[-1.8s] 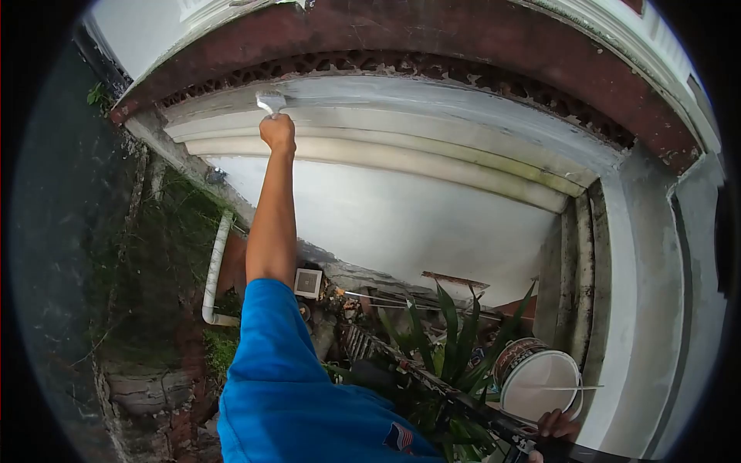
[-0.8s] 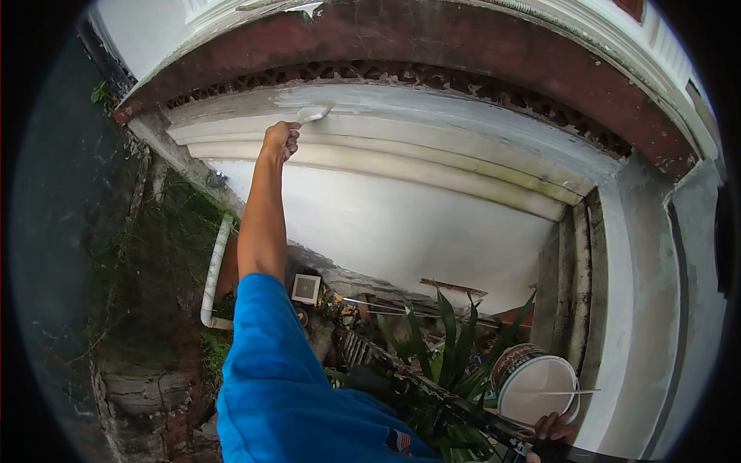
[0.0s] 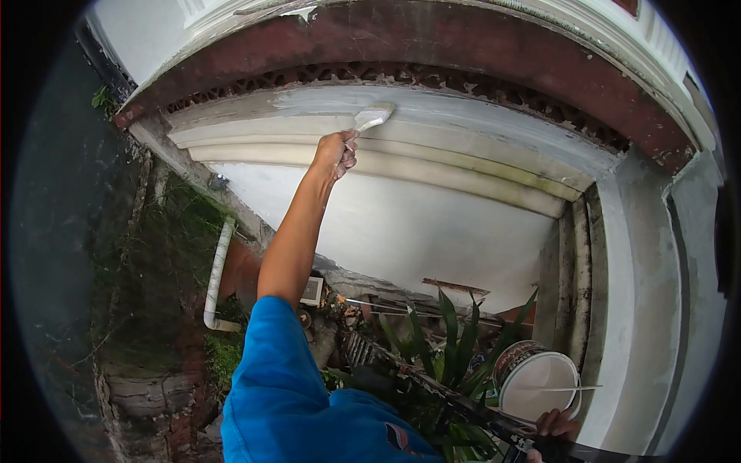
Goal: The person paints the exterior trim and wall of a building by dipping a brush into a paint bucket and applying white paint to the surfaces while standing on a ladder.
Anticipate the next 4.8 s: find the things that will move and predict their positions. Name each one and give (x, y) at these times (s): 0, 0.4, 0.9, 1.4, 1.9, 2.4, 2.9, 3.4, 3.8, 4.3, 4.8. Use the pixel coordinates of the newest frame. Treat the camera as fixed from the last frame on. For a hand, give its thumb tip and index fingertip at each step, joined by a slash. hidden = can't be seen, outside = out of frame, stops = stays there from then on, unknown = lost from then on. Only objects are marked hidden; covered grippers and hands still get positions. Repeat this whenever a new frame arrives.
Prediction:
white paintbrush: (369, 119) (273, 117) (452, 136) (307, 113) (360, 109) (466, 136) (301, 110) (466, 137) (261, 122) (378, 106) (295, 109)
left hand: (353, 132)/(357, 136) (271, 124)/(272, 128) (440, 146)/(439, 152) (306, 129)/(300, 130) (352, 122)/(350, 124) (442, 143)/(446, 139) (299, 110)/(296, 115) (437, 141)/(451, 132) (263, 138)/(260, 138) (385, 125)/(383, 127) (303, 120)/(310, 124)

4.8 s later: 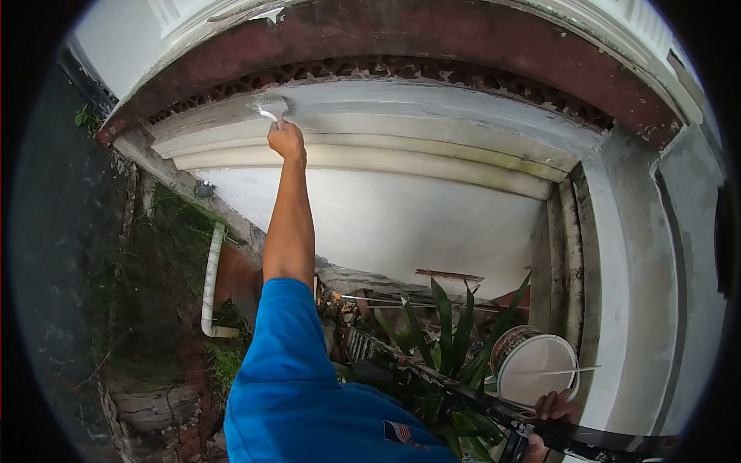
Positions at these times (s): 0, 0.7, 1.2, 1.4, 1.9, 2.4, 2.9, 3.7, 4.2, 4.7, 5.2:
white paintbrush: (272, 110) (430, 107) (285, 108) (361, 101) (439, 115) (281, 105) (509, 143) (386, 104) (551, 142) (455, 117) (465, 105)
paint bucket: (536, 369) (536, 368) (541, 367) (542, 368) (537, 372) (540, 369) (535, 371) (550, 369) (546, 375) (553, 378) (558, 376)
left hand: (281, 121)/(288, 124) (417, 119)/(418, 120) (284, 119)/(288, 123) (367, 115)/(369, 116) (428, 124)/(425, 124) (294, 117)/(291, 121) (497, 169)/(494, 156) (401, 122)/(397, 127) (541, 161)/(538, 158) (432, 107)/(432, 108) (451, 69)/(439, 77)

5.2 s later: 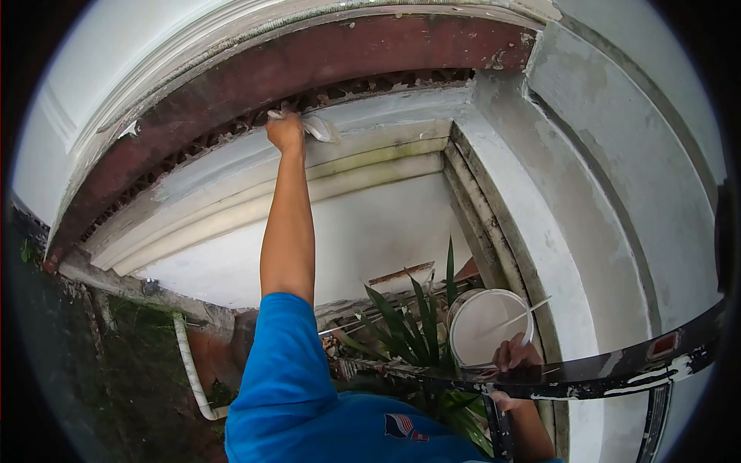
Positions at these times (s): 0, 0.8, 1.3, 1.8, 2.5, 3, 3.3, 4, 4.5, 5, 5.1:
white paintbrush: (315, 127) (193, 157) (383, 126) (177, 192) (187, 194) (248, 173) (180, 194) (276, 169) (153, 208) (189, 190) (217, 179)
paint bucket: (491, 329) (487, 327) (480, 334) (474, 330) (469, 331) (477, 329) (466, 329) (465, 331) (468, 329) (459, 327) (460, 330)
left hand: (290, 103)/(285, 113) (202, 160)/(193, 163) (389, 128)/(383, 125) (186, 181)/(183, 186) (194, 191)/(189, 192) (251, 176)/(249, 173) (183, 198)/(181, 198) (272, 170)/(271, 170) (140, 222)/(143, 223) (178, 192)/(177, 198) (204, 185)/(203, 190)
right hand: (491, 399)/(513, 363) (494, 397)/(514, 361) (492, 395)/(514, 361) (494, 395)/(513, 361) (494, 399)/(514, 362) (507, 391)/(520, 360) (491, 393)/(512, 361) (511, 382)/(512, 364) (504, 390)/(518, 360) (486, 392)/(509, 361) (488, 395)/(509, 362)

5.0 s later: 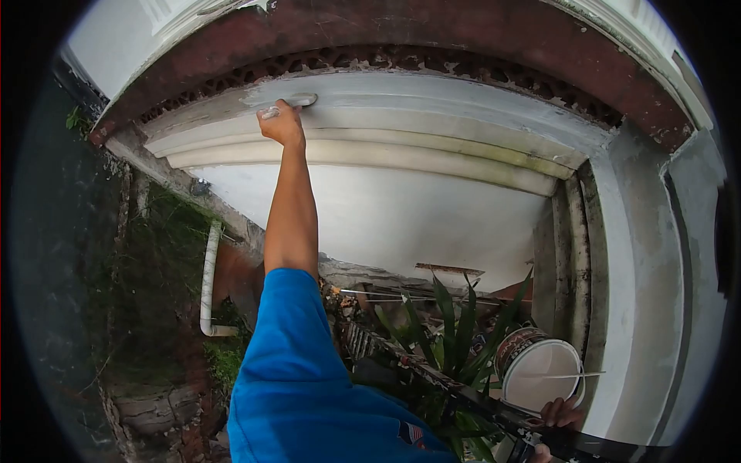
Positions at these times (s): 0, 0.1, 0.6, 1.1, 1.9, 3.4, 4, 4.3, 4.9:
white paintbrush: (296, 103) (338, 104) (248, 111) (443, 114) (275, 98) (224, 110) (369, 108) (567, 168) (438, 131)
paint bucket: (540, 372) (539, 375) (542, 372) (539, 375) (541, 375) (541, 369) (554, 378) (555, 382) (572, 386)
left hand: (282, 101)/(278, 106) (319, 104)/(316, 110) (249, 107)/(243, 112) (415, 103)/(417, 104) (253, 105)/(255, 105) (216, 110)/(216, 114) (374, 113)/(371, 110) (567, 163)/(562, 162) (425, 123)/(420, 125)

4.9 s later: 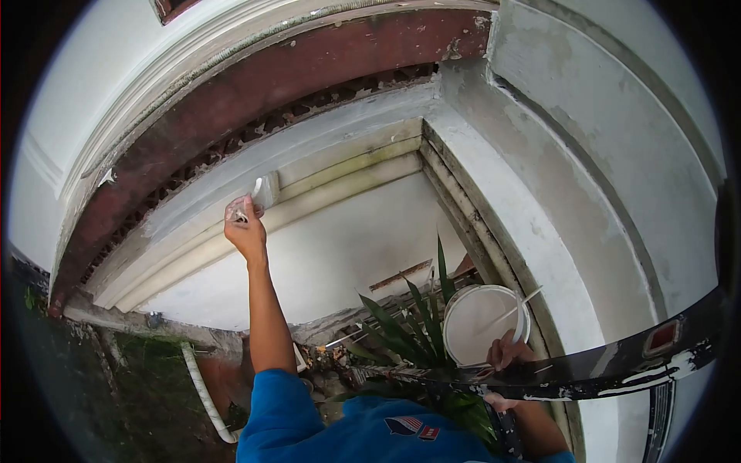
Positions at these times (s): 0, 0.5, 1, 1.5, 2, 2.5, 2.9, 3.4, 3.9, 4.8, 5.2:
white paintbrush: (261, 194) (399, 285) (447, 312) (443, 311) (440, 310) (438, 310) (394, 141) (280, 164) (371, 112) (213, 170) (404, 105)
paint bucket: (486, 326) (497, 328) (492, 336) (480, 335) (481, 335) (475, 335) (478, 334) (483, 330) (473, 331) (467, 335) (462, 339)
left hand: (247, 196)/(247, 198) (370, 290)/(363, 287) (463, 315)/(459, 314) (476, 320)/(474, 320) (451, 309)/(446, 312) (416, 297)/(416, 297) (358, 143)/(357, 141) (253, 163)/(255, 171) (376, 114)/(367, 108) (217, 177)/(208, 169) (391, 91)/(384, 90)
right hand: (485, 399)/(504, 363) (487, 407)/(504, 367) (549, 332)/(505, 350) (543, 310)/(500, 341) (538, 307)/(497, 332) (534, 309)/(496, 332) (530, 309)/(493, 331) (530, 309)/(497, 329) (522, 308)/(489, 331) (507, 315)/(479, 337) (506, 317)/(479, 338)

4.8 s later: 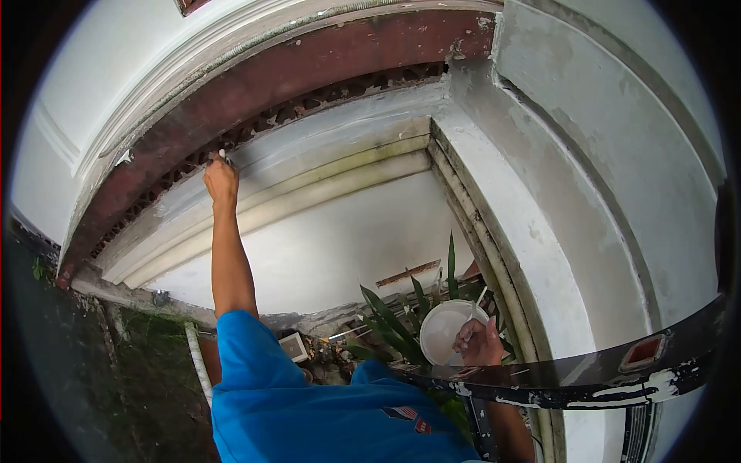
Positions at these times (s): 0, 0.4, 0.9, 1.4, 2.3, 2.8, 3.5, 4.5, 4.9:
white paintbrush: (225, 156) (409, 102) (273, 153) (260, 168) (375, 111) (419, 107) (377, 112) (385, 109) (396, 115)
left hand: (227, 163)/(219, 155) (396, 88)/(391, 87) (248, 151)/(246, 153) (247, 179)/(246, 176) (373, 117)/(371, 113) (417, 117)/(414, 111) (375, 121)/(371, 116) (382, 119)/(381, 113) (391, 131)/(390, 123)

